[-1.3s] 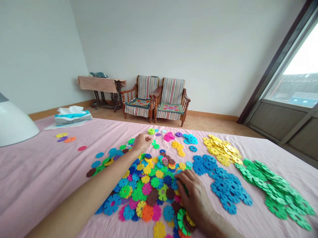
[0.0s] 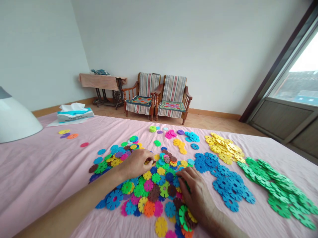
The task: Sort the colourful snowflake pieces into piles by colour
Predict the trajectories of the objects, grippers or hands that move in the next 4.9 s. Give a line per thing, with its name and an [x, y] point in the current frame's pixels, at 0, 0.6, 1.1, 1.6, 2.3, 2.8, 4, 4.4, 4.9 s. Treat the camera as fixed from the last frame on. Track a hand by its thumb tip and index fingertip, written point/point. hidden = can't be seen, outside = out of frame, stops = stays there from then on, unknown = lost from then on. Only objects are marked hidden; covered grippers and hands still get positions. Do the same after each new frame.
green snowflake piece: hidden hidden hidden hidden [167, 169] [161, 174] hidden [179, 171] [242, 152]
small green snowflake piece: [151, 162] [152, 158] [157, 142] stops
left hand: [152, 162]/[155, 165] [153, 154]/[152, 158] [157, 139]/[156, 139] [159, 167]/[158, 163] [156, 168]/[159, 166] [160, 174]/[165, 171] [159, 154]/[159, 153] [177, 172]/[177, 167] [153, 166]/[151, 167]
right hand: [180, 178]/[175, 178] [181, 178]/[175, 179] [181, 179]/[177, 183] [181, 179]/[175, 179] [181, 179]/[176, 180] [181, 178]/[176, 180] [181, 178]/[177, 182] [182, 177]/[180, 176] [247, 155]/[245, 157]

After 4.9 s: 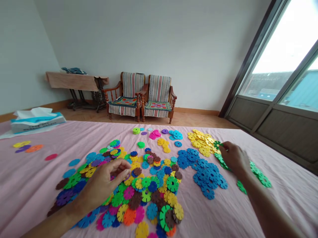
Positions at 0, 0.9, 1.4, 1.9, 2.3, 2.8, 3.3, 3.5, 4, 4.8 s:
left hand: [132, 171]/[131, 172] [118, 172]/[116, 171] [115, 173]/[115, 172] [114, 173]/[113, 173] [115, 174]/[114, 172] [114, 172]/[114, 172] [114, 174]/[115, 175] [115, 175]/[116, 176] stops
right hand: [221, 147]/[220, 149] [215, 151]/[217, 149] [210, 146]/[208, 140] [213, 145]/[208, 142] [212, 156]/[204, 157] [215, 151]/[212, 150] [205, 153]/[204, 151] [172, 169]/[168, 171] [156, 191]/[147, 184] [158, 180]/[163, 186]

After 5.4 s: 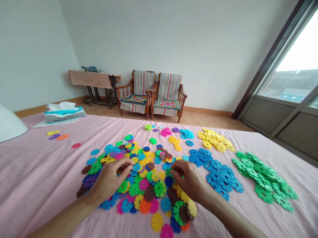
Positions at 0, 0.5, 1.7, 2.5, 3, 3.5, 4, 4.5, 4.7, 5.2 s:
green snowflake piece: [185, 181] [185, 181] [185, 181] [185, 181] [185, 181] [186, 182] [211, 160] hidden hidden hidden
green snowflake piece: [170, 171] [171, 172] [180, 178] [260, 160] hidden hidden hidden hidden hidden hidden
left hand: [133, 167]/[134, 168] [138, 177]/[141, 178] [144, 188]/[152, 187] [142, 178]/[145, 173] [159, 180]/[163, 180] [166, 190]/[172, 187] [160, 180]/[163, 176] [157, 176]/[159, 175] [157, 176]/[160, 176] [158, 178]/[161, 178]
right hand: [174, 173]/[173, 178] [175, 172]/[172, 175] [186, 178]/[184, 180] [273, 163]/[266, 160] [208, 186]/[199, 186] [194, 191]/[187, 182] [222, 160]/[215, 160] [264, 157]/[262, 154] [252, 153]/[245, 149] [188, 231]/[175, 203]

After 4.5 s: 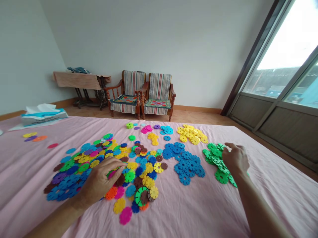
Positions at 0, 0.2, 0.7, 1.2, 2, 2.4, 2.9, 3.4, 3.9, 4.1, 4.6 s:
large green snowflake piece: [142, 196] [142, 196] [140, 199] [143, 187] [220, 148] hidden hidden hidden hidden hidden hidden
left hand: [123, 168]/[126, 168] [122, 169]/[126, 169] [123, 170]/[126, 171] [123, 170]/[125, 172] [123, 170]/[126, 173] [127, 180]/[133, 172] [121, 168]/[125, 170] [129, 184]/[136, 172] [130, 177]/[135, 175] [127, 173]/[129, 177] [128, 175]/[134, 170]
right hand: [225, 147]/[225, 145] [212, 143]/[209, 140] [142, 211]/[134, 190] [144, 187]/[138, 190] [218, 146]/[219, 143] [175, 157]/[170, 156] [165, 165]/[161, 167] [165, 168]/[161, 171] stops

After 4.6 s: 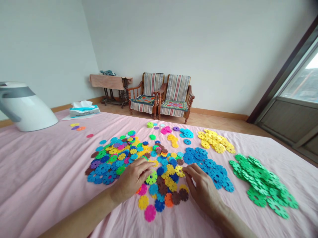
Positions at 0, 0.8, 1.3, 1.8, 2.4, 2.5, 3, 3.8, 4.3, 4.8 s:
lime green snowflake piece: [152, 177] [147, 158] [148, 122] stops
left hand: [152, 172]/[157, 168] [148, 162]/[153, 150] [150, 120]/[148, 117] unknown
right hand: [188, 173]/[182, 176] [185, 175]/[181, 178] [184, 177]/[179, 175] [182, 179]/[179, 176] [184, 177]/[180, 179] stops

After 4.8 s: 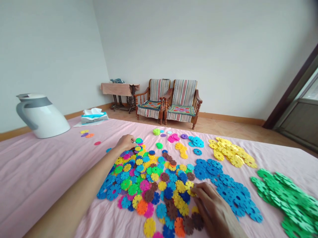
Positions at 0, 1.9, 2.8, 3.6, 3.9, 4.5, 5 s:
left hand: [137, 142]/[136, 139] [172, 133]/[173, 131] [159, 144]/[164, 143] [138, 161]/[140, 148] [131, 157]/[131, 147] [154, 178]/[160, 160] [141, 175]/[147, 161]

